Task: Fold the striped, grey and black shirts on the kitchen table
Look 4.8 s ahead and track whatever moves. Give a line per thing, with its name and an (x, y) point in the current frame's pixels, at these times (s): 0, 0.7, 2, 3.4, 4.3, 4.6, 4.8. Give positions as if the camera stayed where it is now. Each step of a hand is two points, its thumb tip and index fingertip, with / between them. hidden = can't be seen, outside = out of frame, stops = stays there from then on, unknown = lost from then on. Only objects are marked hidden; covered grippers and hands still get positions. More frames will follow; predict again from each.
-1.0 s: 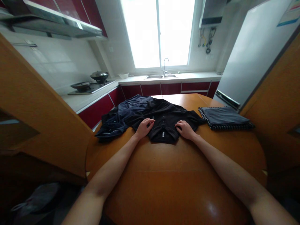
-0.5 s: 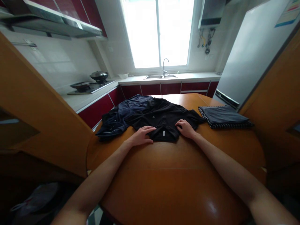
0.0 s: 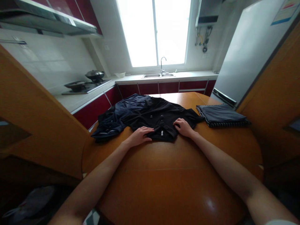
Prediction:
left hand: (152, 140)/(155, 131) (152, 137)/(155, 130) (148, 134)/(155, 130) (150, 139)/(156, 134) stops

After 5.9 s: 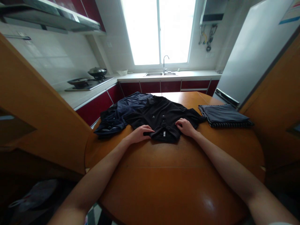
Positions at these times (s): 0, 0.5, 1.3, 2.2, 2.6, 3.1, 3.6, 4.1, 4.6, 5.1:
black polo shirt: (164, 116) (164, 116) (164, 115) (164, 116) (165, 116) (168, 145) (169, 149) (169, 143) stops
left hand: (152, 137)/(155, 133) (152, 136)/(155, 133) (152, 137)/(155, 133) (152, 136)/(155, 134) (153, 135)/(155, 135) (143, 179)/(156, 168) (148, 123)/(147, 121) (147, 100)/(145, 103) (153, 102)/(151, 100) (152, 103)/(149, 101)
right hand: (177, 125)/(176, 126) (177, 125)/(176, 126) (177, 125)/(176, 126) (178, 125)/(176, 126) (185, 133)/(184, 135) (197, 164)/(192, 163) (164, 113)/(164, 110) (182, 95)/(181, 97) unknown

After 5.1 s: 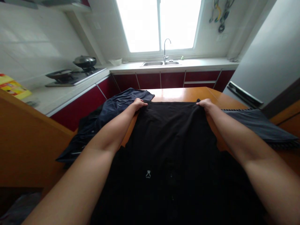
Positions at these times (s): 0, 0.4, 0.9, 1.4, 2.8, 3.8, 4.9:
black polo shirt: (172, 159) (172, 153) (172, 151) (172, 153) (174, 155) (176, 171) (176, 171)
left hand: (148, 105)/(145, 102) (145, 99)/(142, 93) (157, 107)/(155, 102) (160, 104)/(158, 100) outside (160, 165)/(158, 148) (153, 115)/(149, 110)
right hand: (195, 101)/(198, 101) (195, 96)/(198, 94) (182, 106)/(185, 102) (178, 103)/(179, 99) outside (196, 160)/(202, 145) (190, 113)/(194, 108)

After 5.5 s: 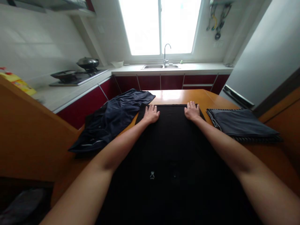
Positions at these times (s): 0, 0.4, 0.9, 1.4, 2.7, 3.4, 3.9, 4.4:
black polo shirt: (174, 161) (174, 161) (174, 161) (174, 161) (177, 173) (177, 170) (178, 175) (179, 174)
left hand: (160, 112)/(156, 107) (151, 122)/(148, 116) (161, 149)/(158, 136) (154, 148)/(153, 138) (117, 171)/(122, 153) (131, 150)/(132, 144) (131, 158)/(131, 154) (132, 153)/(129, 153)
right hand: (184, 109)/(188, 104) (189, 119)/(191, 114) (178, 141)/(180, 132) (191, 138)/(193, 130) (191, 138)/(193, 131) (191, 139)/(191, 132) (147, 212)/(142, 206) (152, 196)/(149, 197)

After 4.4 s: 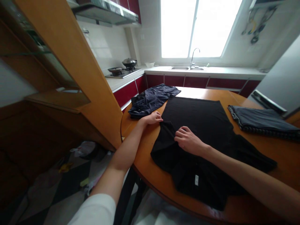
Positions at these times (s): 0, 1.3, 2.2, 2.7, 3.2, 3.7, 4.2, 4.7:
left hand: (163, 121)/(160, 122) (169, 123)/(167, 121) (172, 118)/(174, 116) (170, 137)/(175, 130) (151, 154)/(154, 155) (161, 141)/(166, 136) (168, 135)/(170, 126) (162, 122)/(164, 117)
right hand: (179, 140)/(176, 141) (176, 144)/(170, 137) (181, 139)/(176, 141) (178, 142)/(173, 137) stops

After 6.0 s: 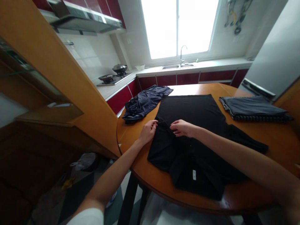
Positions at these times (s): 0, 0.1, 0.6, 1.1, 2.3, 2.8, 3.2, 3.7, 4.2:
black polo shirt: (191, 134) (192, 134) (191, 134) (191, 133) (190, 129) (187, 130) (188, 129) stops
left hand: (156, 124)/(159, 122) (157, 124)/(159, 122) (159, 129)/(157, 120) (159, 126)/(161, 121) (173, 129)/(175, 122) (172, 128)/(175, 121) (172, 128)/(175, 121) (198, 130)/(201, 122) (229, 127)/(227, 120)
right hand: (169, 128)/(170, 126) (167, 126)/(169, 126) (166, 120)/(163, 125) (177, 120)/(172, 123) (194, 129)/(190, 130) (250, 135)/(253, 133) (254, 141)/(256, 141) (254, 141)/(258, 142) (258, 141)/(263, 141)

